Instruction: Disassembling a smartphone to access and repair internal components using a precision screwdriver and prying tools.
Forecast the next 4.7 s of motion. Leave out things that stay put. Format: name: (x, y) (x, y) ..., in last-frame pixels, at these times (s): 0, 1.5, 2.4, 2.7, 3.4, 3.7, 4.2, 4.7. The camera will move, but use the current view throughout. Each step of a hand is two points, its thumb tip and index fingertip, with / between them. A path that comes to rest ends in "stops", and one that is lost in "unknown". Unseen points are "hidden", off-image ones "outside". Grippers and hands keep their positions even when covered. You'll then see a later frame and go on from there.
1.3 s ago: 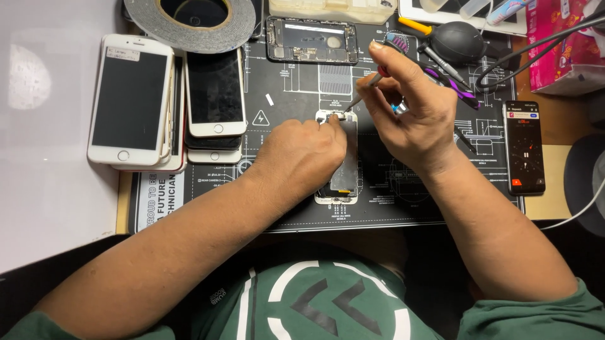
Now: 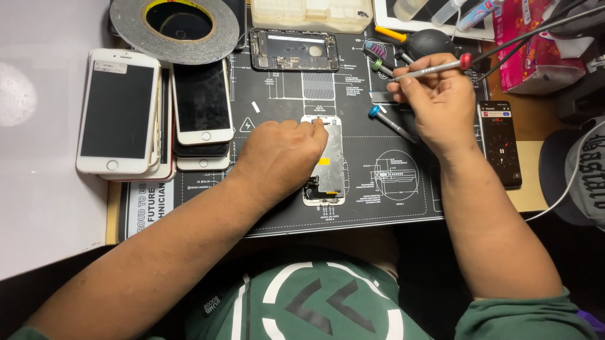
silver precision screwdriver with red cap: (430, 70) (390, 115) (378, 118) (378, 119) (386, 109) (376, 116) (366, 101) (366, 115)
left hand: (296, 142)/(316, 123) (332, 144)/(311, 117) (322, 132)/(321, 129) (321, 131)/(321, 130) (323, 143)/(310, 150) (322, 140)/(315, 134) (303, 152)/(318, 124) (303, 152)/(319, 122)
right hand: (404, 77)/(413, 71) (369, 123)/(377, 112) (361, 126)/(367, 114) (362, 127)/(366, 115) (368, 117)/(370, 109) (358, 123)/(359, 116) (346, 111)/(349, 103) (350, 123)/(351, 113)

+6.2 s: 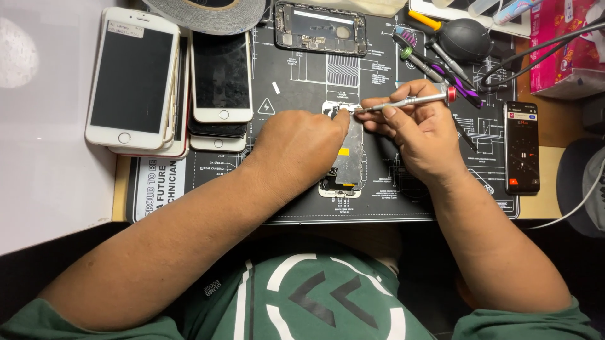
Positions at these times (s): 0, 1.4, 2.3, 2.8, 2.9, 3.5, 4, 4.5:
left hand: (319, 133)/(334, 119) (353, 130)/(328, 132) (349, 123)/(327, 132) stops

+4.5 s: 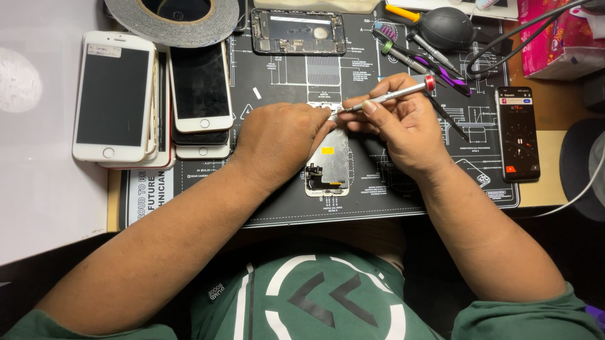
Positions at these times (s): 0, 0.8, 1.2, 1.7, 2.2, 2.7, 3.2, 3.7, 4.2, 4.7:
silver precision screwdriver with red cap: (386, 98) (380, 112) (371, 111) (356, 94) (348, 94) (349, 87) (346, 89) (407, 64) (434, 12) outside
left hand: (333, 123)/(314, 131) (326, 117)/(315, 128) (324, 116)/(312, 131) (322, 117)/(309, 135) (328, 123)/(314, 130) (327, 124)/(312, 131) (328, 123)/(316, 129) (327, 126)/(312, 127) (317, 127)/(330, 106) (326, 111)/(320, 51)
right hand: (368, 106)/(376, 97) (356, 117)/(365, 109) (346, 116)/(354, 109) (345, 106)/(350, 71) (348, 87)/(356, 59) (358, 81)/(361, 43) (350, 82)/(355, 44) (382, 75)/(417, 22) (406, 17)/(421, 6) outside

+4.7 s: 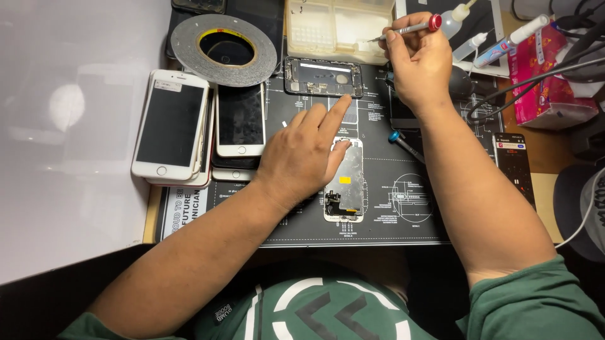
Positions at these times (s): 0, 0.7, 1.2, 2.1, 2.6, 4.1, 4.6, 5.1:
silver precision screwdriver with red cap: (406, 30) (410, 100) (411, 115) (417, 117) (402, 118) (360, 122) (358, 122) (352, 123)
left hand: (347, 145)/(347, 97) (350, 128)/(342, 118) (355, 133)/(353, 129) (358, 135)/(355, 134) (340, 156)/(333, 158) (336, 163)/(329, 165) (338, 165)/(326, 170) (331, 165)/(327, 169)
right hand: (392, 33)/(396, 29) (396, 109)/(399, 97) (398, 123)/(403, 110) (402, 125)/(408, 113) (389, 123)/(393, 115) (347, 130)/(349, 123) (359, 121)/(358, 101) (351, 126)/(361, 115)

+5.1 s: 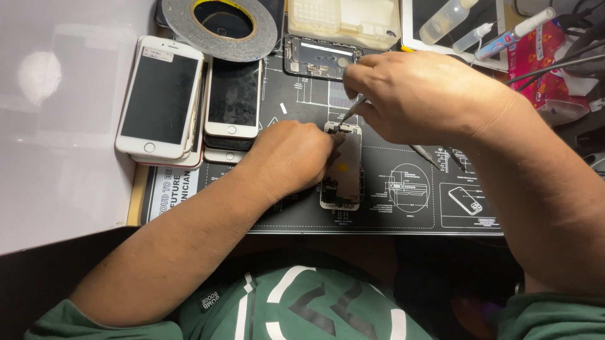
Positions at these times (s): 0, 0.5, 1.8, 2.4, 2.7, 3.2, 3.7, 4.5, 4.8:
silver precision screwdriver with red cap: (358, 106) (355, 110) (354, 109) (354, 110) (364, 107) (413, 115) (408, 138) (406, 137) (401, 136)
left hand: (332, 150)/(327, 154) (327, 150)/(329, 153) (326, 153)/(332, 150) (333, 147)/(328, 152) (334, 146)/(327, 149) (336, 151)/(324, 150) (338, 152)/(338, 140) (343, 159)/(338, 121) (342, 149)/(337, 120)
right hand: (357, 108)/(368, 98) (350, 96)/(387, 101) (343, 95)/(379, 96) (348, 102)/(383, 105) (357, 117)/(377, 107) (402, 121)/(414, 116) (401, 138)/(405, 132) (399, 134)/(404, 130) (393, 134)/(398, 131)

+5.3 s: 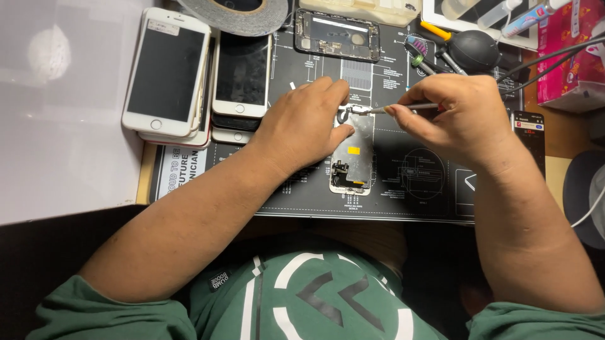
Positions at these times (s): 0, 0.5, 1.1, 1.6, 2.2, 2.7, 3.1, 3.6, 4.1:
silver precision screwdriver with red cap: (405, 108) (397, 99) (396, 98) (394, 96) (372, 96) (376, 93) (371, 93) (395, 85) (454, 123)
left hand: (350, 131)/(336, 107) (351, 131)/(336, 107) (352, 132)/(336, 107) (351, 131)/(336, 107) (349, 132)/(334, 106) (354, 133)/(336, 103) (351, 129)/(337, 104) (351, 130)/(336, 105) (368, 147)/(361, 100)
right hand: (390, 109)/(408, 110) (382, 101)/(405, 101) (378, 102)/(403, 101) (380, 104)/(397, 98) (377, 91)/(410, 91) (371, 107)/(387, 85) (379, 97)/(383, 90) (384, 97)/(395, 89) (460, 131)/(461, 123)

